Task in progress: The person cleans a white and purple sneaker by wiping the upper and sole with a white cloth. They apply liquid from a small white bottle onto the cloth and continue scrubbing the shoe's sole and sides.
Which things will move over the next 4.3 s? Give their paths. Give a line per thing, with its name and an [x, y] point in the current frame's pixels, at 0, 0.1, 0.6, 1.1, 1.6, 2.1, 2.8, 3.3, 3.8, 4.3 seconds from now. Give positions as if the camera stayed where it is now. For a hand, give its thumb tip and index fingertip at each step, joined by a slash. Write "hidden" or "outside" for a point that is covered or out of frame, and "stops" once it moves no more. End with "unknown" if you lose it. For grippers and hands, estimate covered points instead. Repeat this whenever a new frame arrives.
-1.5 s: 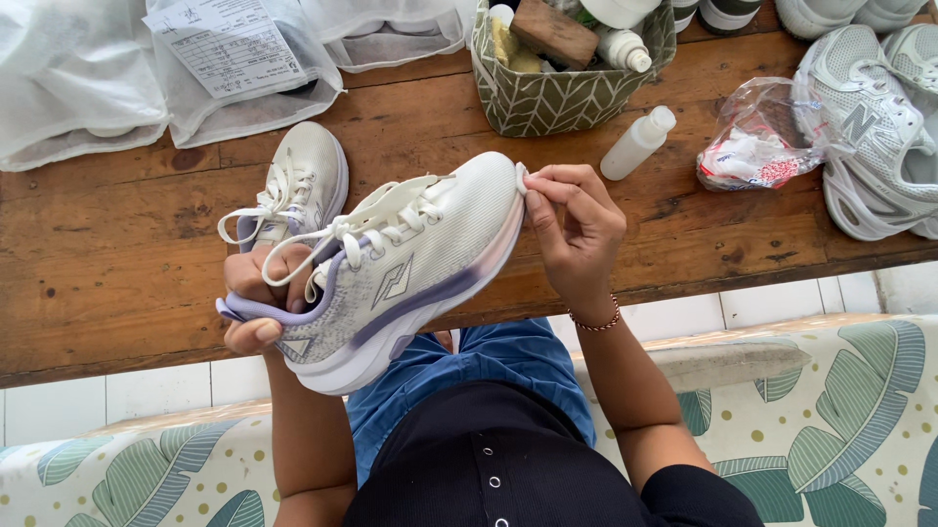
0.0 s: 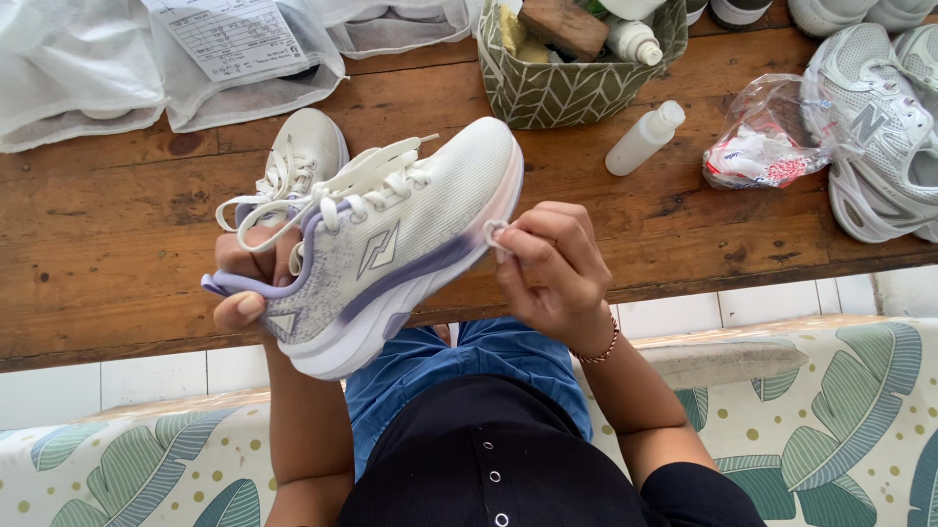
white and purple sneaker: [388, 246] [392, 244] [403, 222] [405, 222] [401, 210] [414, 184] [475, 209] [455, 203] [449, 199] [446, 172]
small white cloth: [495, 233] [512, 205] [486, 219] [489, 204] [553, 218] [513, 218] hidden hidden [564, 234] [515, 229]
left hand: [292, 295]/[265, 288] [293, 291]/[265, 285] [309, 275]/[281, 269] [337, 272]/[300, 276] [316, 247]/[298, 255] [463, 280]/[421, 293] [310, 172]/[359, 123] [317, 180]/[354, 151] [377, 196]/[408, 181] [396, 154]/[436, 146]
right hand: [505, 237]/[504, 235] [514, 213]/[511, 214] [486, 232]/[483, 227] [486, 219]/[486, 208] [562, 220]/[551, 217] [525, 210]/[517, 210] [525, 148]/[500, 147] [516, 139]/[493, 133] [595, 228]/[586, 218] [518, 242]/[527, 229]

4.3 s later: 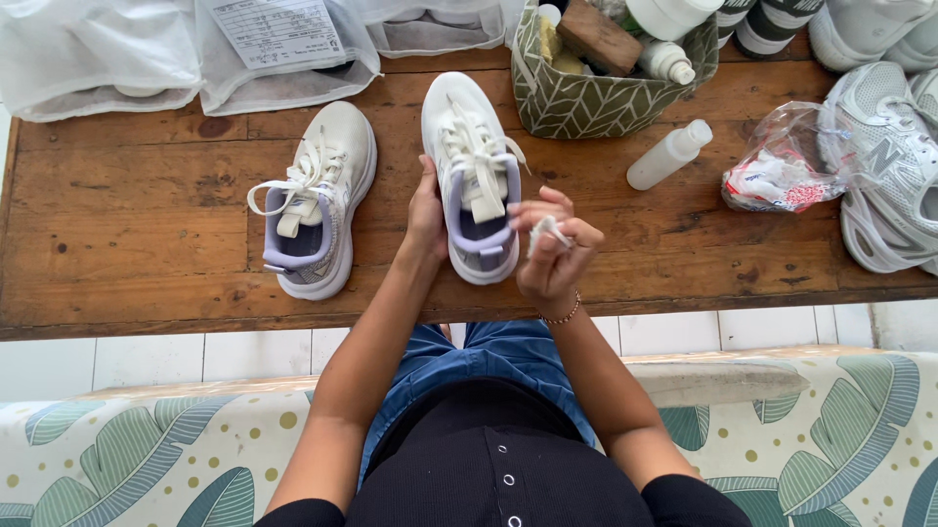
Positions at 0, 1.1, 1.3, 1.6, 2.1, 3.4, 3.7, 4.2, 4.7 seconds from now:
white and purple sneaker: [472, 176] [476, 112] [476, 112] [474, 108] [538, 94] [428, 219] [374, 226] [317, 187] [301, 163]
white and purple sneaker: [319, 201] [319, 201] [319, 201] [315, 199] [445, 199] [447, 186] stops
small white cloth: [547, 234] [532, 137] [533, 129] [510, 122] [690, 96] [620, 144] [533, 258] [304, 290] [287, 224]
left hand: [426, 155]/[464, 150] [330, 250]/[270, 215] [353, 267]/[286, 217] [344, 264]/[301, 272] [472, 258]/[442, 254] [396, 264]/[310, 226] [285, 204]/[318, 143] [283, 234]/[287, 196] [269, 195]/[261, 161]
right hand: [550, 247]/[558, 236] [525, 142]/[524, 136] [524, 130]/[525, 130] [499, 118]/[499, 116] [716, 76]/[681, 109] [638, 129]/[622, 121] [526, 280]/[509, 282] [296, 299]/[295, 284] [273, 229]/[273, 219]

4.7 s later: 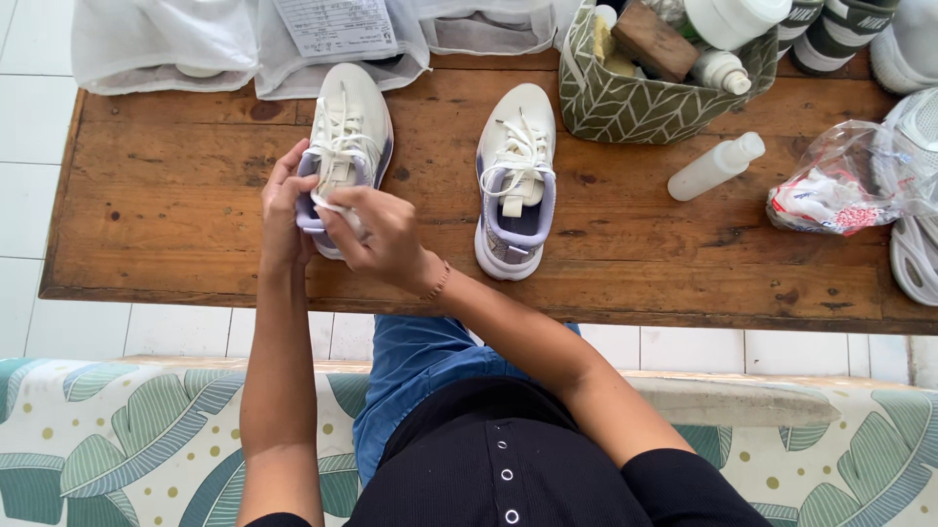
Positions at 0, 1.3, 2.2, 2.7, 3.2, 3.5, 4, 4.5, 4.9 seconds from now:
white and purple sneaker: [516, 180] [528, 175] [511, 185] [503, 165] [499, 163] [520, 156] [500, 171] stops
small white cloth: [334, 206] [626, 215] [626, 215] [626, 215] [623, 215] [621, 215] [624, 211] [629, 205] [629, 205]
left hand: [312, 178]/[307, 145] [535, 230]/[512, 139] [447, 210]/[449, 187] [395, 192]/[387, 84] [495, 192]/[462, 93] [534, 189]/[524, 109] [397, 158]/[396, 142] [408, 194]/[385, 180] [435, 195]/[405, 169]
right hand: [321, 210]/[321, 200] [602, 224]/[589, 220] [519, 287]/[521, 227] [499, 267]/[580, 199] [561, 226]/[604, 178] [631, 222]/[639, 210] [558, 228]/[621, 170] [557, 215]/[612, 147] [601, 197]/[643, 147]

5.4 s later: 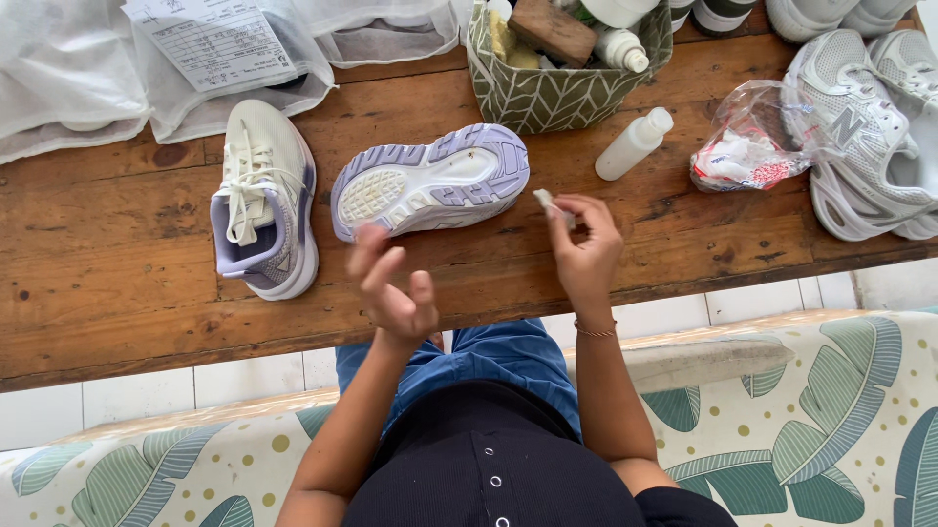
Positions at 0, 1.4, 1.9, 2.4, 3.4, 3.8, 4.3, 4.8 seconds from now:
small white cloth: [554, 206] [521, 235] [540, 215] [541, 220] [526, 206] [515, 220] [521, 222] [542, 232]
small white plastic bottle: [633, 145] [634, 145] [616, 158] [599, 134] [578, 194] [633, 194] [641, 205] [628, 247]
left hand: [423, 272]/[404, 247] [499, 224]/[511, 215] [522, 227]/[519, 187] [531, 236]/[517, 171] [518, 220]/[488, 157] [522, 237]/[540, 213] [522, 253]/[554, 220] [516, 241]/[508, 195]
right hand: [551, 211]/[555, 206] [621, 156]/[667, 119] [609, 167]/[590, 159] [565, 178]/[541, 188] [563, 194]/[545, 176] [604, 201]/[642, 163] [613, 213]/[654, 177] [635, 262]/[676, 177]

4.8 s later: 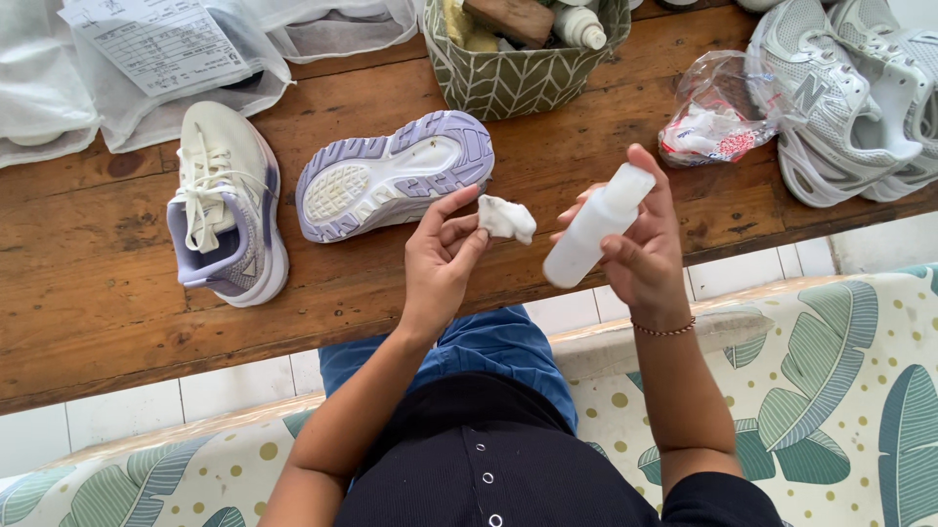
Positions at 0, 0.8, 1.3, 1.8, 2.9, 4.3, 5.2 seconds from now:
small white cloth: [506, 220] [559, 192] [561, 202] [512, 168] [499, 165] [508, 181] [513, 249]
small white plastic bottle: [595, 228] [547, 257] [538, 267] [604, 142] [614, 96] [574, 129] [574, 129]
left hand: [484, 231]/[473, 184] [574, 252]/[551, 201] [578, 259]/[556, 222] [517, 199]/[490, 185] [515, 197]/[479, 191] [481, 221]/[485, 186] [513, 259]/[489, 247]
right hand: [602, 243]/[637, 154] [539, 282]/[599, 187] [534, 292]/[588, 189] [598, 136]/[579, 125] [544, 135]/[526, 145] [504, 214]/[523, 177] [523, 253]/[529, 245]

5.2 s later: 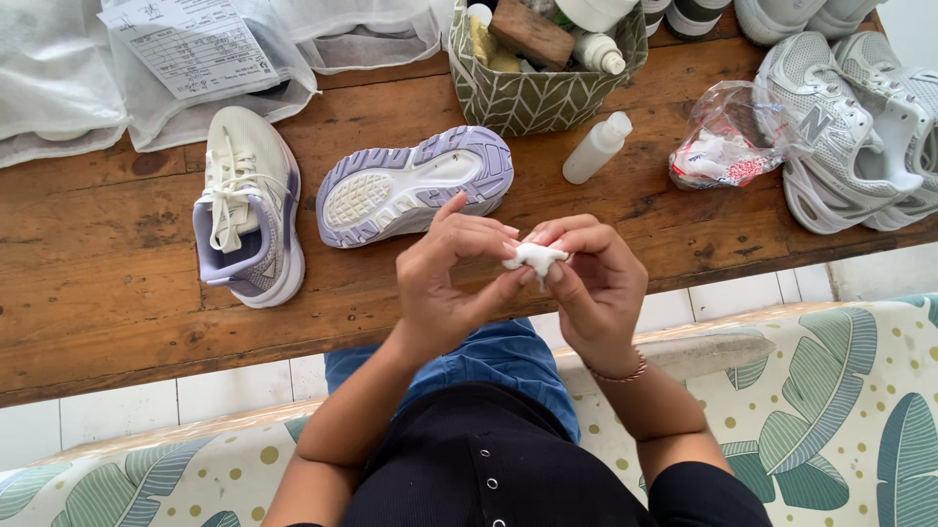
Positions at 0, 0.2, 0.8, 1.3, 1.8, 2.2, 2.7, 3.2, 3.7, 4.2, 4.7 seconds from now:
white and purple sneaker: [413, 186] [413, 186] [413, 186] [413, 186] [413, 186] [413, 186] [415, 186] [398, 176] [388, 176] [407, 165] [429, 171]
small white cloth: [536, 259] [537, 255] [541, 269] [534, 275] [522, 283] [541, 184] [527, 178] [549, 206] [567, 184] [483, 196] [442, 102]
left hand: [536, 269]/[514, 257] [541, 272]/[519, 263] [533, 286]/[517, 265] [529, 294]/[516, 282] [516, 296]/[504, 288] [327, 246]/[322, 251] [357, 221]/[339, 224] [293, 183]/[265, 169] [287, 87]/[342, 88] [274, 89]/[393, 73] [314, 136]/[368, 37]
right hand: [546, 264]/[550, 256] [547, 254]/[552, 251] [555, 259]/[539, 258] [548, 284]/[551, 235] [523, 305]/[514, 269] [539, 192]/[541, 180] [530, 179]/[532, 173] [557, 204]/[555, 195] [557, 187]/[564, 177] [487, 202]/[488, 192] [448, 115]/[446, 101]

